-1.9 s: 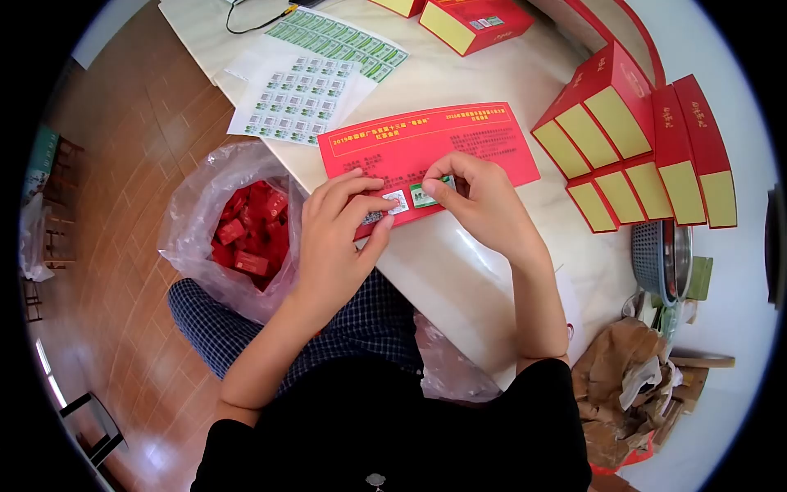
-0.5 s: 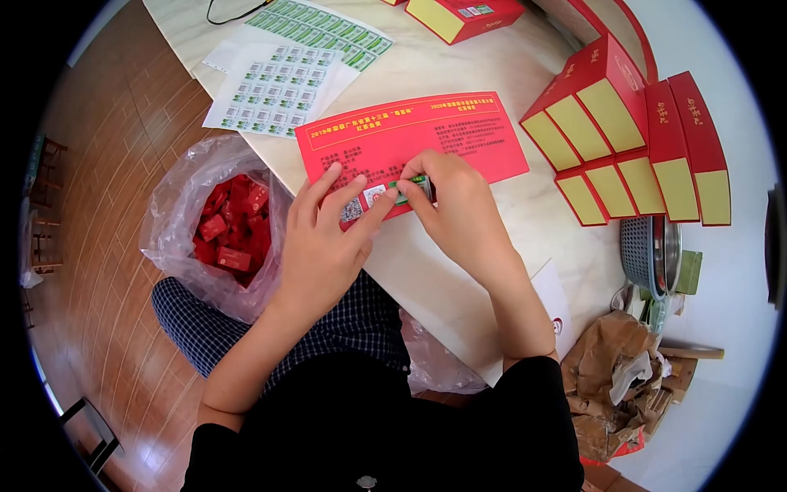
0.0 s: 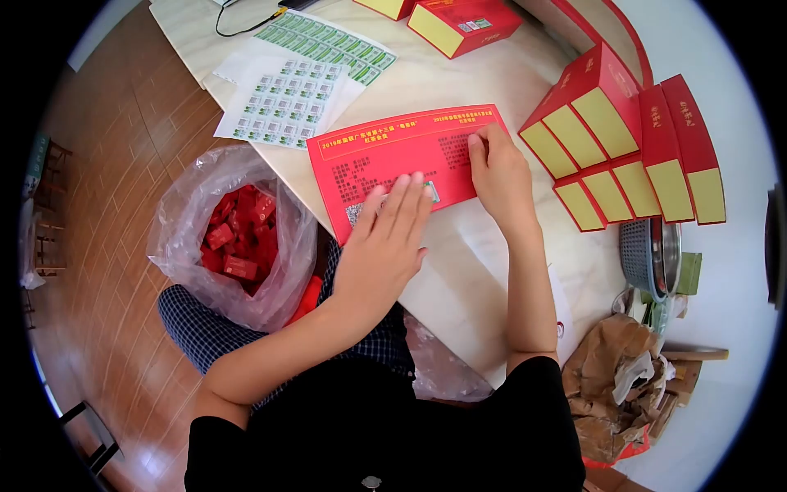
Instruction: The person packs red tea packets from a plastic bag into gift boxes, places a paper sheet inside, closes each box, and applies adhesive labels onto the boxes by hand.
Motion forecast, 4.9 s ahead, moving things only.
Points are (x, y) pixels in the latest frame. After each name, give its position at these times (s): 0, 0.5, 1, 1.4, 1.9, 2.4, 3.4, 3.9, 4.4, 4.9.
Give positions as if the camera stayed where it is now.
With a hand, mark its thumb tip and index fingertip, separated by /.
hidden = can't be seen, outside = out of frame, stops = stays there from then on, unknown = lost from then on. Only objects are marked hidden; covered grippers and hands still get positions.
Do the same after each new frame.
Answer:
red and gold gift box: (408, 166) (410, 170) (447, 196) (475, 104) (479, 3) (477, 1) outside stops
red and gold gift box: (606, 97) (606, 97) (606, 97) (606, 97) (606, 97) (606, 97) (596, 94) (447, 170) (409, 183) (399, 211)
green and white adhesive label: (429, 193) (421, 196) (475, 228) (526, 130) (504, 9) (501, 5) outside stops
left hand: (416, 253)/(424, 193) (443, 282)/(469, 243) (381, 227)/(386, 194) (379, 177)/(387, 152) (380, 192)/(389, 170) (383, 191)/(392, 172) (378, 189)/(383, 173) (348, 163)/(357, 136) (315, 231)/(309, 193) (313, 174)/(324, 153)
right hand: (473, 140)/(481, 146) (492, 146)/(491, 145) (471, 261)/(463, 232) (524, 179)/(529, 142) (482, 9)/(493, 14) (483, 4)/(500, 26) (572, 68)/(608, 72) (425, 176)/(495, 149) (509, 149)/(513, 133) (505, 238)/(505, 228)

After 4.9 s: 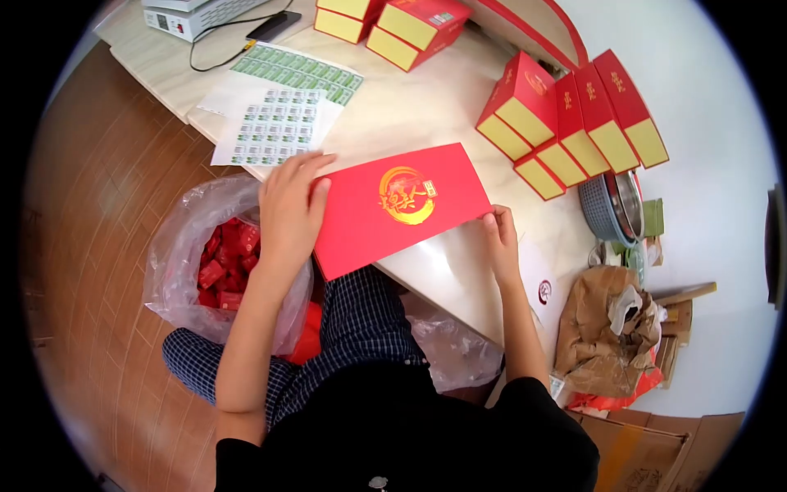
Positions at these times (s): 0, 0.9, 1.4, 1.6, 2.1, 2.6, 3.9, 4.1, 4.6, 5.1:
red and gold gift box: (396, 207) (411, 193) (406, 192) (407, 191) (403, 194) (407, 191) (410, 190) (409, 191) (428, 185) (437, 188)
left hand: (328, 181)/(332, 163) (380, 213)/(382, 175) stops
right hand: (485, 212)/(483, 206) (473, 203)/(482, 180) (426, 203)/(416, 190) (425, 206)/(417, 190) (425, 207)/(417, 189) (425, 201)/(418, 184) unknown

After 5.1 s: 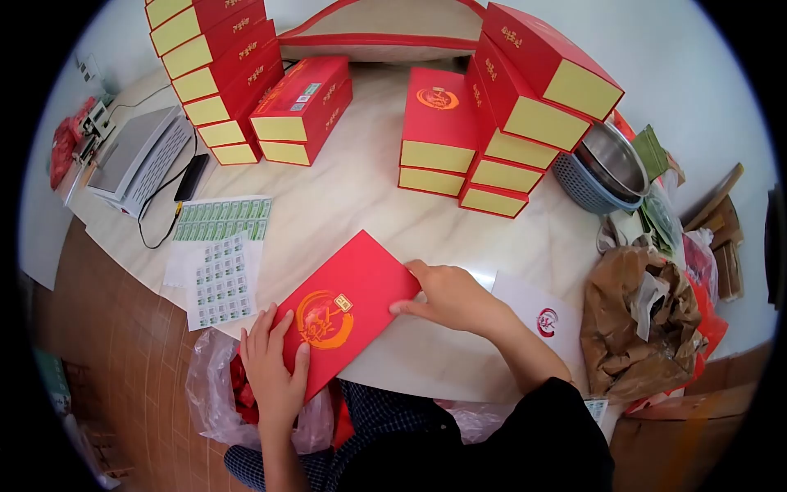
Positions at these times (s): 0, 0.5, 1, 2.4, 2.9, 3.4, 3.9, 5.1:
red and gold gift box: (334, 310) (324, 308) (325, 308) (324, 307) (323, 308) (329, 332) (295, 303) (319, 336)
left hand: (305, 347)/(289, 316) (298, 330)/(298, 306) (300, 328)/(311, 306) (297, 325)/(311, 304) (288, 326)/(287, 309) (238, 349)/(227, 322) (221, 298)/(231, 292) (295, 373)/(288, 369)
right hand: (397, 314)/(412, 270) (398, 306)/(413, 252) (396, 307)/(412, 257) (395, 307)/(411, 257) (396, 305)/(411, 255) (403, 257)/(403, 234) (379, 273)/(369, 249) (347, 312)/(337, 308)

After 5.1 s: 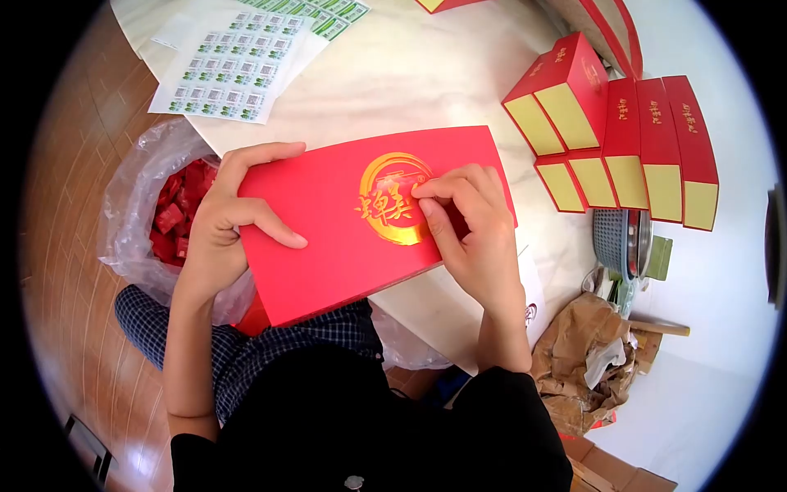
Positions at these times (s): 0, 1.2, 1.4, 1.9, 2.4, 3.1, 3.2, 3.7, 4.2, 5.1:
red and gold gift box: (375, 215) (374, 215) (375, 215) (374, 215) (374, 214) (387, 225) (392, 228) (369, 138) (376, 127) (336, 142)
left hand: (301, 249)/(298, 242) (301, 251)/(298, 241) (299, 252)/(299, 242) (299, 253)/(298, 242) (300, 254)/(298, 240) (296, 218)/(300, 174) (290, 199)/(296, 160) (259, 75)/(281, 78) (151, 285)/(152, 271) (175, 264)/(175, 261)
right hand: (428, 205)/(425, 193) (419, 202)/(413, 192) (419, 202)/(414, 194) (418, 202)/(415, 196) (419, 201)/(415, 196) (586, 173)/(579, 167) (590, 167)/(579, 162) (463, 172)/(496, 120) (444, 185)/(464, 155) (217, 271)/(220, 269)

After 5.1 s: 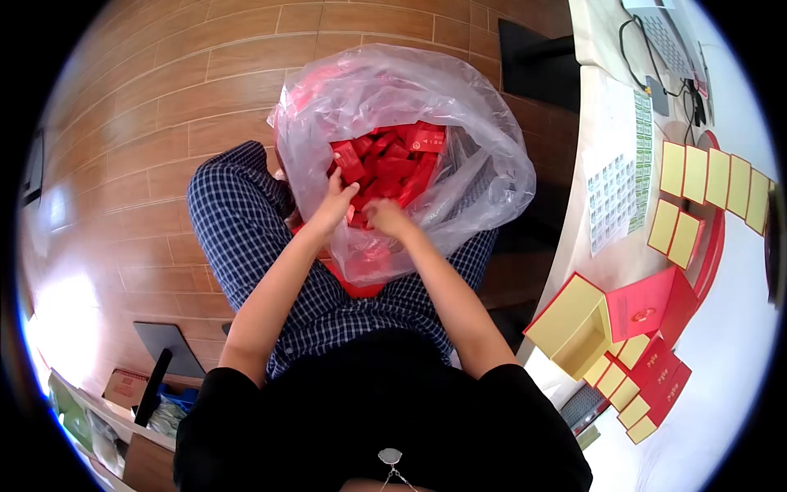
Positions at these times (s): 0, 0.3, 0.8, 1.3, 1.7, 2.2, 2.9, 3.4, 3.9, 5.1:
bunch of red tea packets: hidden hidden hidden (378, 201) (376, 176) (363, 193) (368, 194) (371, 200) (372, 211) (367, 265)
left hand: (356, 182)/(342, 168) (354, 186)/(353, 177) (353, 185)/(358, 181) (326, 191)/(333, 188) (332, 177)/(334, 169) (317, 190)/(342, 179) (331, 191)/(341, 169) (287, 188)/(306, 159) (346, 215)/(334, 172) (384, 275)/(371, 226)
right hand: (369, 215)/(367, 212) (406, 176)/(405, 165) (410, 193)/(411, 192) (418, 198)/(416, 193) (395, 175)/(388, 170) (384, 207)/(370, 192) (387, 223)/(368, 206) (408, 226)/(394, 210) (385, 239)/(368, 223) (391, 244)/(394, 233)

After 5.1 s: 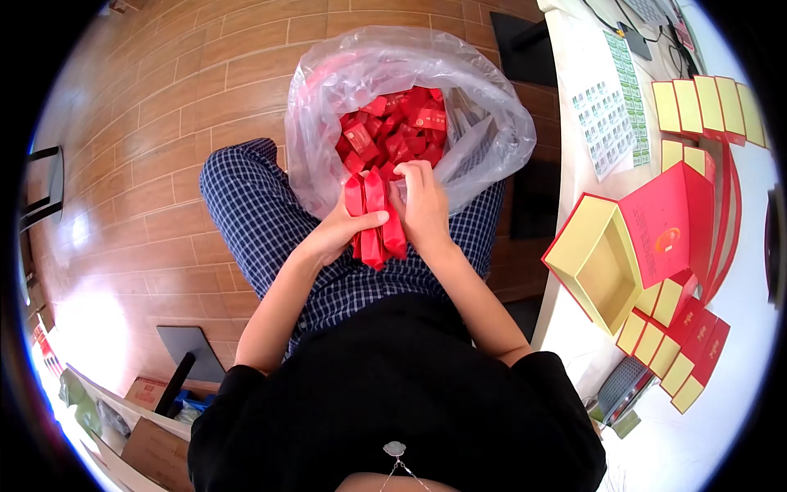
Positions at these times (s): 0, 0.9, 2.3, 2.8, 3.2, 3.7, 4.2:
red and gold gift box: (625, 252) (625, 252) (638, 255) (643, 244) (636, 241) stops
bunch of red tea packets: (374, 219) (397, 242) (583, 272) (606, 249) (613, 254) (613, 254) hidden
left hand: (387, 215)/(375, 178) (423, 249)/(410, 189) (618, 231)/(637, 214) (591, 289)/(597, 222) (497, 220)/(507, 188) (348, 134)/(353, 131) (357, 140)/(362, 140)
right hand: (393, 187)/(395, 175) (422, 230)/(426, 190) (619, 242)/(617, 243) (620, 239)/(624, 234) (645, 257)/(653, 251) (398, 139)/(404, 123) (386, 106)/(393, 90)

